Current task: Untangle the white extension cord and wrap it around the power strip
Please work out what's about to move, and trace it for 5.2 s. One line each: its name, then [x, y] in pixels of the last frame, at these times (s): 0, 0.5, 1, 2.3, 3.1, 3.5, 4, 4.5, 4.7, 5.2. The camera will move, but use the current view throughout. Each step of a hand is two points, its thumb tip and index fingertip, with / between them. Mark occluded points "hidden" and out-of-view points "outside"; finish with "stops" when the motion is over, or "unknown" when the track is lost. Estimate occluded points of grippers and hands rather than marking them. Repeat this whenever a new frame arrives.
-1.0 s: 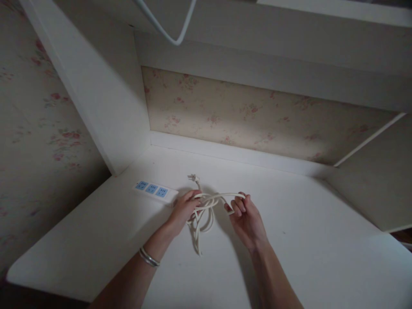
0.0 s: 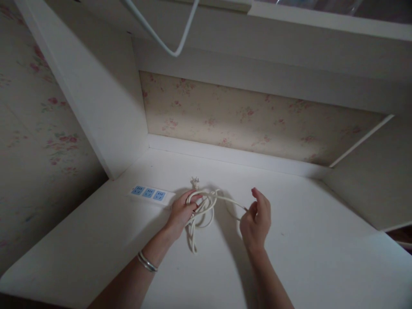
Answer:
left hand: [197, 207]/[199, 191] [199, 197]/[200, 191] [198, 198]/[200, 193] [197, 193]/[197, 188] [193, 190]/[190, 184] [199, 196]/[198, 186] [202, 201]/[200, 187] [202, 201]/[196, 190] [201, 202]/[201, 198] [202, 204]/[202, 204]
right hand: [252, 205]/[253, 190] [219, 211]/[215, 217] [249, 207]/[241, 221] [261, 195]/[261, 199] [222, 211]/[219, 206] [225, 204]/[222, 197] [234, 195]/[223, 198] [232, 196]/[222, 197] [225, 198]/[220, 197] [226, 199]/[222, 194]

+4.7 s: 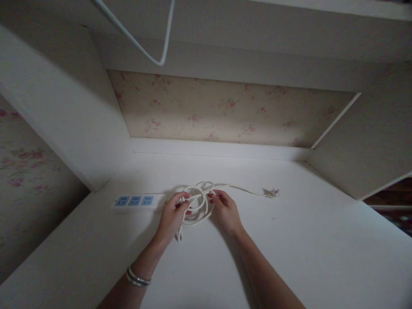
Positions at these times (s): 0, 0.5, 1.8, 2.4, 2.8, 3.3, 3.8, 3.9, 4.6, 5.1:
white extension cord with plug: [200, 202] [201, 205] [198, 208] [202, 209] [197, 213] [194, 208] [203, 203] [204, 204] [202, 206] [198, 197]
left hand: [190, 200]/[190, 197] [192, 203]/[192, 203] [188, 201]/[186, 206] [194, 210]/[200, 197] [187, 202]/[186, 206] [163, 193]/[166, 189] [175, 196]/[181, 192] [172, 201]/[184, 191] [199, 213]/[194, 212] [146, 189]/[152, 193]
right hand: [214, 193]/[210, 192] [215, 194]/[211, 189] [216, 190]/[211, 188] [210, 196]/[208, 192] [207, 198]/[203, 194] [213, 196]/[211, 202] [229, 188]/[227, 188] [224, 189]/[225, 185] [219, 193]/[219, 182] [230, 194]/[229, 185]

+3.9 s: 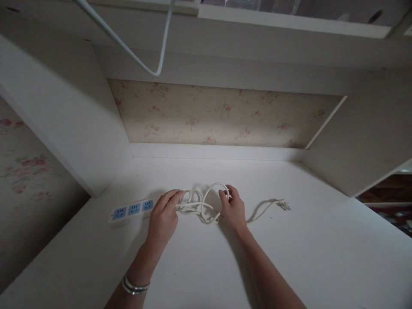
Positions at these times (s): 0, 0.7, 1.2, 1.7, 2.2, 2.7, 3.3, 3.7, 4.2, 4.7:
white extension cord with plug: [203, 205] [201, 207] [197, 199] [198, 199] [198, 201] [196, 204] [198, 204] [197, 205] [195, 202] [194, 200]
left hand: [172, 204]/[184, 193] [198, 214]/[194, 213] [147, 193]/[152, 196] [163, 197]/[156, 181] [193, 215]/[204, 205] [199, 215]/[201, 211] [181, 201]/[181, 202] [180, 202]/[182, 203] [171, 199]/[175, 196] [198, 215]/[204, 207]
right hand: [222, 191]/[223, 187] [217, 194]/[218, 184] [228, 195]/[227, 187] [223, 196]/[221, 191] [214, 199]/[210, 192] [214, 199]/[210, 193] [224, 194]/[221, 189] [212, 199]/[207, 192] [215, 199]/[210, 197] [201, 215]/[196, 201]

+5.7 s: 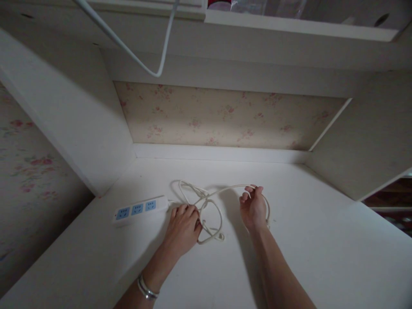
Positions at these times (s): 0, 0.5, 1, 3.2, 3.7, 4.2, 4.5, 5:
white extension cord with plug: [207, 203] [204, 198] [203, 199] [220, 228] [220, 227] [222, 229] [226, 238] [238, 230]
left hand: [199, 222]/[201, 219] [190, 200]/[190, 198] [180, 193]/[183, 199] [183, 203]/[188, 198] [186, 202]/[190, 199] [189, 204]/[194, 202] [191, 206]/[196, 206] [192, 212]/[198, 210]
right hand: [260, 185]/[252, 186] [272, 192]/[268, 195] [274, 190]/[267, 190] [326, 167]/[326, 168] unknown

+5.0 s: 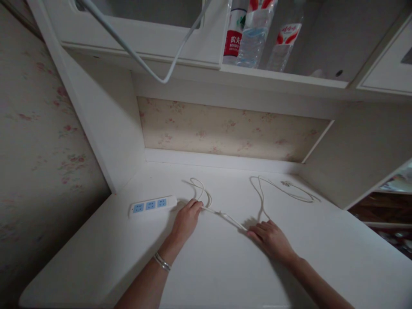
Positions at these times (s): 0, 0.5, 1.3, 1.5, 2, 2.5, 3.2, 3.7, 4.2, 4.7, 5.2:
white power strip with blue sockets: [153, 205] [153, 205] [153, 205] [153, 205] [158, 208] [182, 195] [201, 218] [197, 208] [185, 203] [170, 196] [182, 211]
white extension cord with plug: [238, 226] [235, 215] [248, 222] [254, 222] [255, 232] [254, 230] [252, 223] [254, 226] [257, 224] [258, 216] [255, 223]
left hand: [200, 208]/[205, 207] [211, 219]/[214, 219] [218, 222]/[220, 221] [209, 220]/[215, 211] [171, 211]/[168, 200] [192, 195]/[186, 183] [209, 229]/[218, 222] [200, 214]/[202, 200] [196, 202]/[185, 184] [181, 192]/[169, 181] [192, 210]/[195, 193]
right hand: [250, 232]/[250, 233] [257, 198]/[256, 199] [277, 219]/[278, 220] [286, 212]/[283, 211] [215, 212]/[209, 202] [207, 206]/[206, 204] [217, 204]/[221, 217] [215, 199]/[212, 213] [206, 210]/[204, 201] [205, 210]/[206, 211] [201, 220]/[206, 220]

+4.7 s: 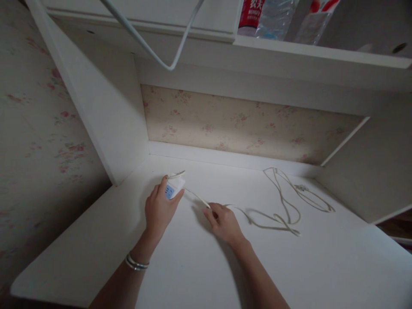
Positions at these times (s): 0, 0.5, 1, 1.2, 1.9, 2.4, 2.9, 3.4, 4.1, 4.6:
white power strip with blue sockets: [168, 194] [180, 211] [201, 230] [202, 227] [181, 200] [185, 204] [198, 224] [210, 250] [209, 233] [200, 217]
white extension cord with plug: [267, 225] [264, 234] [275, 222] [278, 211] [254, 201] [255, 195] [261, 195] [263, 197] [271, 199] [268, 203]
left hand: [180, 190]/[168, 177] [191, 210]/[196, 192] [209, 243]/[217, 231] [209, 239]/[219, 224] [193, 200]/[181, 182] [193, 205]/[189, 184] [204, 231]/[215, 212] [215, 264]/[224, 252] [214, 245]/[222, 223] [210, 226]/[211, 202]
right hand: [206, 212]/[206, 213] [201, 223]/[206, 223] [226, 201]/[226, 222] [231, 195]/[225, 216] [205, 212]/[209, 221] [200, 225]/[207, 231] [217, 219]/[226, 234] [230, 198]/[227, 218] [234, 193]/[229, 209] [213, 205]/[216, 215]

